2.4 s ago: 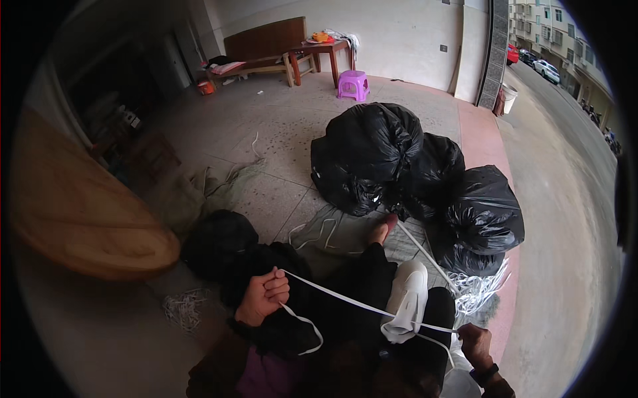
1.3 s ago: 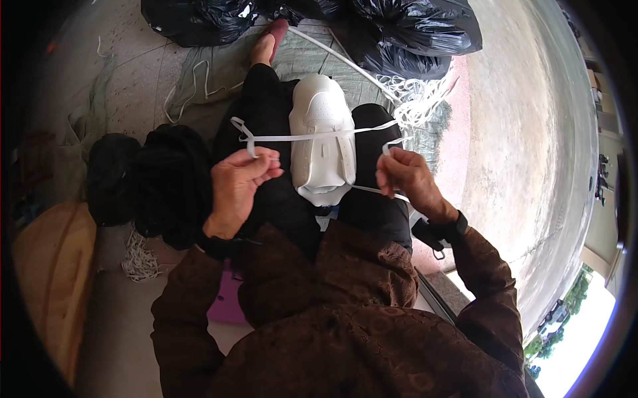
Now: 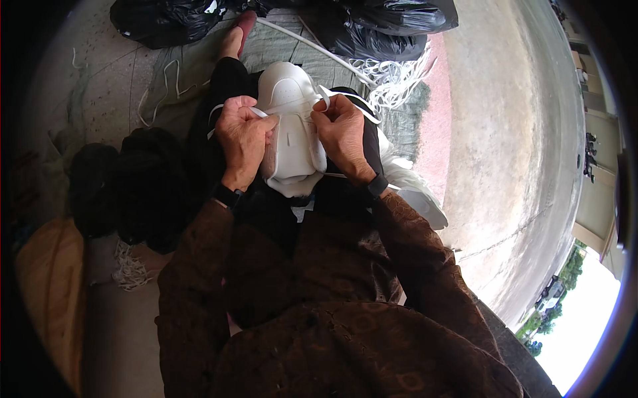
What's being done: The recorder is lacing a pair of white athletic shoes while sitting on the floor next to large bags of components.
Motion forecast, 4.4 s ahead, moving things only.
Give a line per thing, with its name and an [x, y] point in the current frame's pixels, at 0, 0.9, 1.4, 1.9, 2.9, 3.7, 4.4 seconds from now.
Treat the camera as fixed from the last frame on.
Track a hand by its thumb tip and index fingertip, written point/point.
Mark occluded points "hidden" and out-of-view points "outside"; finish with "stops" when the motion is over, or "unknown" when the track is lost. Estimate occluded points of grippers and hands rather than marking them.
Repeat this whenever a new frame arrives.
white athletic shoe: [291, 129] [287, 125] [280, 121] [282, 127] [292, 129] [293, 126] [296, 138]
flat white shoelace: [293, 112] [287, 105] [282, 105] [275, 109] [294, 109] [303, 109] [274, 112]
left hand: [275, 114]/[256, 102] [274, 147]/[257, 115] [261, 129]/[249, 84] [267, 121]/[263, 81] [304, 183]/[302, 179] [303, 125]/[292, 115] [257, 113]/[255, 127]
right hand: [314, 112]/[316, 112] [290, 130]/[317, 100] [284, 128]/[308, 95] [277, 122]/[284, 100] [329, 196]/[341, 176] [309, 133]/[311, 129] [282, 130]/[277, 123]

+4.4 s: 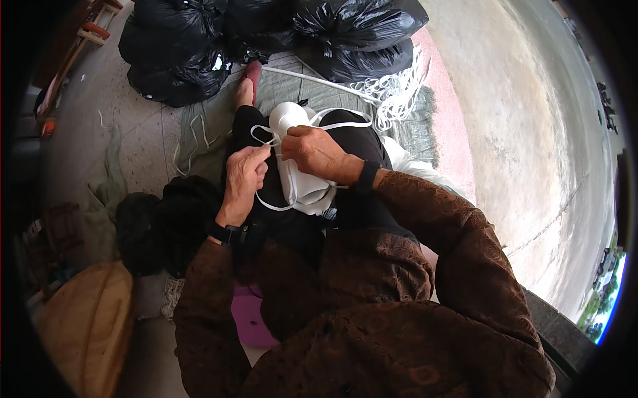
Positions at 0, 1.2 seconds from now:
white athletic shoe: [300, 161] [314, 150]
flat white shoelace: [280, 144] [296, 126]
left hand: [265, 147]/[267, 159] [300, 110]/[288, 108]
right hand: [291, 158]/[286, 153] [352, 55]/[346, 48]

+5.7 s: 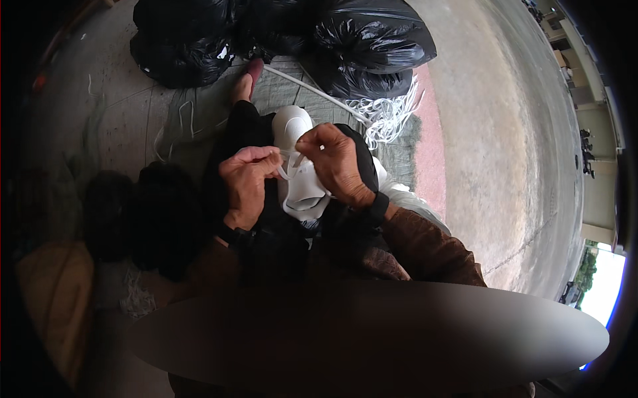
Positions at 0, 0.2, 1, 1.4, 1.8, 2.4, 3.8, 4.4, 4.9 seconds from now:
left hand: [260, 144]/[263, 142] [104, 213]/[107, 219] [292, 169]/[287, 164] [274, 166]/[262, 174] [107, 165]/[103, 182] [264, 173]/[265, 167] [279, 174]/[284, 139] [284, 182]/[292, 166] [296, 187]/[314, 187]
right hand: [324, 133]/[327, 132] [483, 126]/[480, 131] [309, 155]/[316, 150] [326, 158]/[336, 151] [339, 168]/[343, 162] [314, 159]/[321, 157] [324, 166]/[323, 153] [319, 166]/[320, 162] [321, 167]/[320, 162]

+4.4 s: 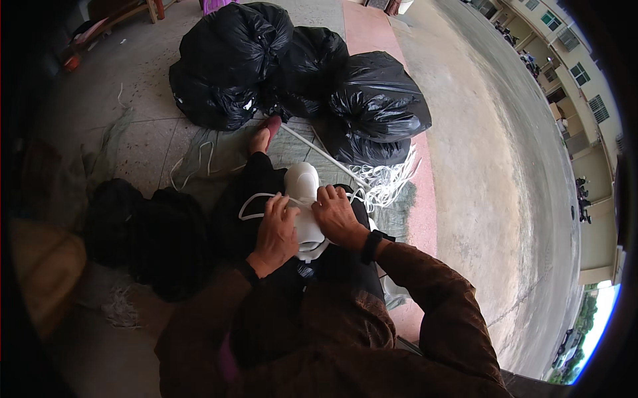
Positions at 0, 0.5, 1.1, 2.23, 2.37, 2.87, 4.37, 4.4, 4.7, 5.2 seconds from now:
white athletic shoe: [305, 211] [301, 203] [297, 200] [305, 196] [300, 200] [299, 200] [306, 205] [305, 205] [319, 204] [302, 207]
left hand: [289, 220]/[298, 206] [298, 227]/[313, 230] [296, 225]/[307, 233] [208, 208]/[207, 220] [209, 268]/[208, 271] [291, 226]/[288, 194] [259, 206]/[254, 203] [255, 204]/[249, 198] [221, 185]/[231, 196] [280, 206]/[285, 205]
right hand: [320, 214]/[320, 210] [321, 213]/[320, 208] [319, 212]/[318, 210] [288, 237]/[290, 230] [307, 210]/[310, 204] [297, 214]/[300, 199] [317, 219]/[319, 205] [320, 219]/[322, 206] [341, 227]/[343, 224] [310, 230]/[306, 240]

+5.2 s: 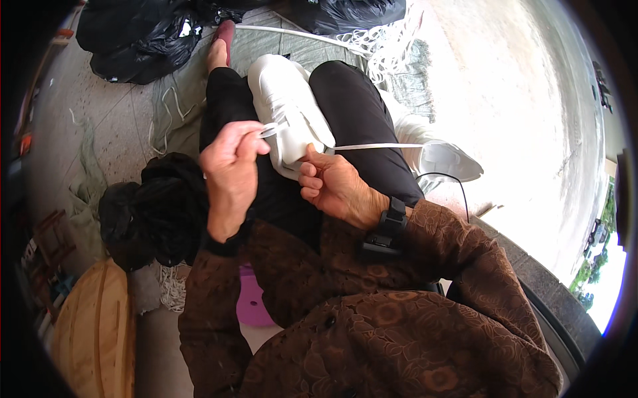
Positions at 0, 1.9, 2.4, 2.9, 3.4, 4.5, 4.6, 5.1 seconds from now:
flat white shoelace: [278, 122] [294, 116] [291, 118] [287, 117] [290, 118] [271, 131] [274, 127] [286, 122]
left hand: [254, 133]/[261, 128] [258, 148]/[244, 126] [108, 208]/[106, 216] [263, 151]/[266, 147] [267, 132]/[261, 123] [264, 147]/[246, 121] [267, 146]/[249, 118] [279, 175]/[278, 169]
right hand: [309, 144]/[308, 159] [490, 36]/[485, 32] [334, 118]/[336, 116] [325, 115]/[321, 105] [318, 114]/[322, 108] [288, 161]/[289, 151] [290, 144]/[290, 134] [300, 192]/[295, 177]

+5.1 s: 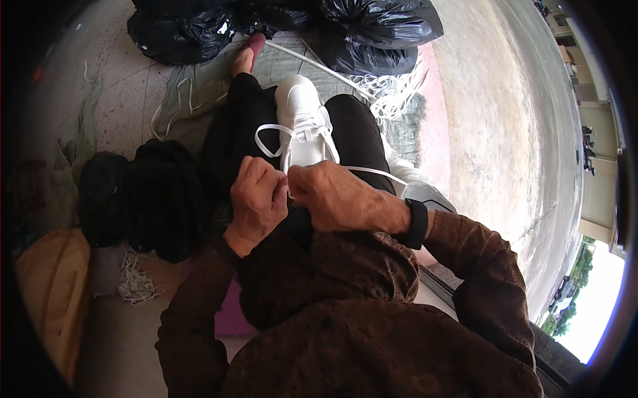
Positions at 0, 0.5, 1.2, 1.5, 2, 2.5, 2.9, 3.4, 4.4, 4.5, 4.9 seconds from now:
left hand: [283, 177]/[284, 171] [198, 162]/[197, 149] [279, 171]/[290, 146] [285, 165]/[290, 145] [299, 154]/[298, 140] [220, 156]/[212, 170] [126, 148]/[125, 163] [276, 151]/[275, 147] [290, 163]/[290, 141] [289, 161]/[283, 136] [282, 149]/[268, 121]
right hand: [299, 195]/[297, 182] [294, 197]/[295, 185] [399, 133]/[402, 134] [317, 138]/[320, 127] [329, 140]/[331, 134] [345, 161]/[347, 144] [333, 151]/[328, 142] [326, 148]/[329, 146] [320, 160]/[321, 155] [316, 158]/[319, 154] [302, 152]/[306, 144]

